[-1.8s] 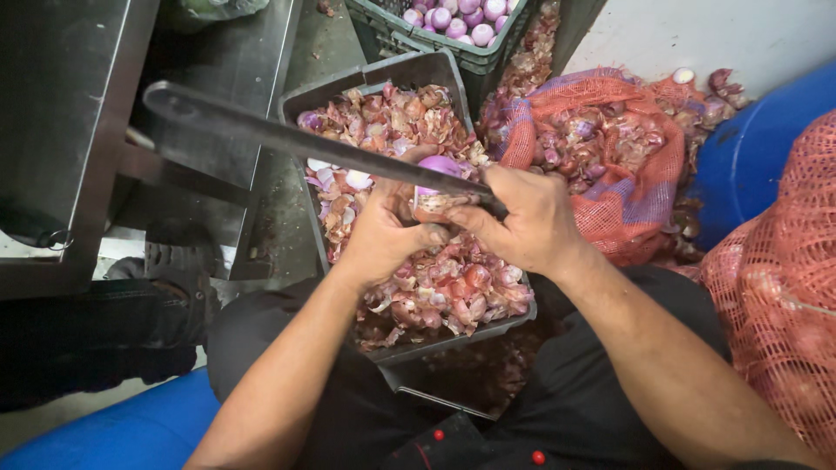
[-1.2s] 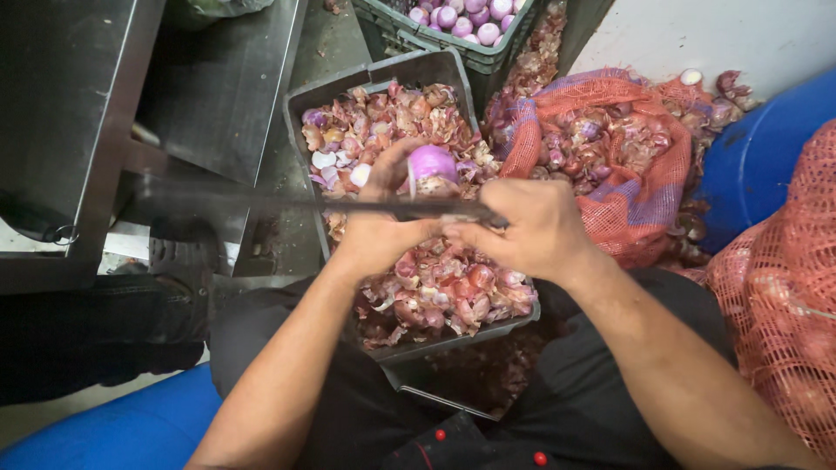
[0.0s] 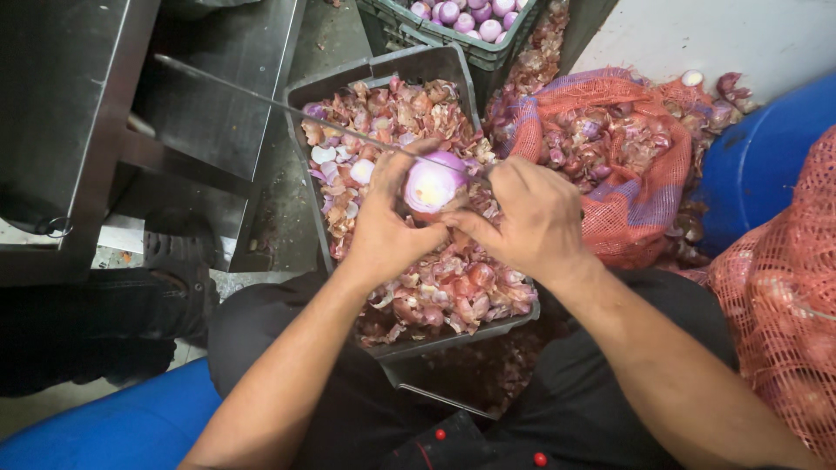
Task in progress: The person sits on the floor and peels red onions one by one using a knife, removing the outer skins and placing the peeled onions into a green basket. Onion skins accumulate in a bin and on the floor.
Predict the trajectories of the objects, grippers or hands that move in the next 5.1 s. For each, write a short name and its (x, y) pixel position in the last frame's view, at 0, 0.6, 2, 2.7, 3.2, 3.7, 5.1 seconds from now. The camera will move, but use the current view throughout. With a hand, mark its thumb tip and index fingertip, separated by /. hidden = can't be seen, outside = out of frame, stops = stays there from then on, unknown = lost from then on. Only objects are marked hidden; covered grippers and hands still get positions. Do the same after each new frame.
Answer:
long steel knife: (327, 123) (342, 139) hidden hidden (328, 206) (332, 104) (368, 253)
left hand: (448, 224)/(429, 144) (434, 220)/(423, 139) (440, 223)/(417, 141) (442, 236)/(428, 144) (447, 233)/(427, 138) (454, 227)/(438, 143) (399, 151)/(435, 146)
right hand: (446, 220)/(491, 183) (470, 199)/(503, 205) (454, 235)/(481, 220) (445, 231)/(496, 186) (452, 225)/(502, 219) (449, 232)/(502, 190) (464, 245)/(501, 232)

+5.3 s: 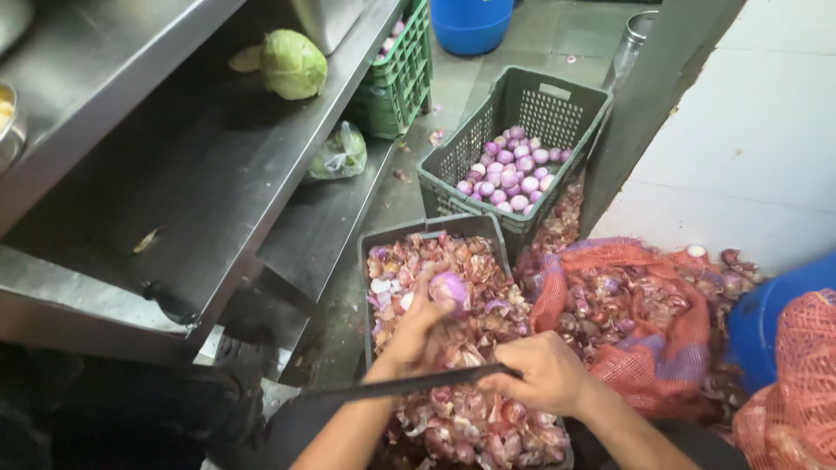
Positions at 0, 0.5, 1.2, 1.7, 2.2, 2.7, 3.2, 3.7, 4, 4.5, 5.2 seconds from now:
long steel knife: (408, 385) (446, 249) (406, 300) (418, 256) (424, 301) (430, 348) (487, 235) (434, 256) (410, 292) (399, 386) (479, 205)
purple partly peeled onion: (448, 292) (473, 316) (472, 312) (471, 317) (464, 318) (462, 322) (452, 292) (473, 314) (475, 317) (443, 306) (460, 202)
left hand: (449, 300)/(446, 267) (483, 346)/(465, 288) (492, 341)/(461, 285) (483, 340)/(455, 286) (481, 342)/(450, 288) (480, 346)/(445, 293) (455, 307)/(450, 282) (457, 298)/(478, 308) (459, 305)/(475, 311) (419, 282)/(458, 297) (439, 208)/(459, 227)
right hand: (483, 383)/(500, 371) (485, 341)/(488, 321) (479, 342)/(501, 341) (476, 335)/(505, 328) (472, 340)/(501, 340) (474, 359)/(492, 353) (514, 318)/(522, 314) (477, 335)/(502, 320) (475, 335)/(504, 329) (469, 389)/(489, 372) (516, 299)/(532, 286)

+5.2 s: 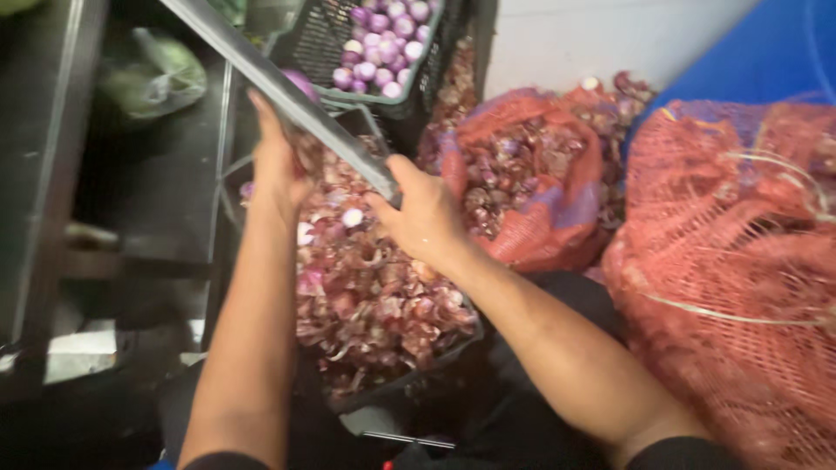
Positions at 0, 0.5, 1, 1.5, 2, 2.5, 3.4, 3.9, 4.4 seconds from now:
long steel knife: (281, 91) (385, 96) (421, 133) (419, 112) (340, 71) (363, 132) (289, 142) (287, 160) (296, 182)
red onion with papery skin: hidden hidden hidden hidden hidden (363, 226) (344, 216) (343, 221) (353, 222)
left hand: (271, 105)/(309, 123) (498, 217)/(491, 212) (519, 218)/(519, 205) (543, 201)/(545, 191) (507, 183)/(498, 167) (382, 235)/(360, 201) (348, 214)/(350, 188) (342, 209)/(345, 187) (360, 222)/(362, 197)
right hand: (370, 196)/(386, 175) (384, 145)/(413, 150) (412, 135)/(421, 124) (425, 138)/(439, 135) (396, 161)/(419, 159) (405, 193)/(417, 180) (371, 203)/(386, 206) (370, 210)/(384, 212) (365, 240)/(394, 216)

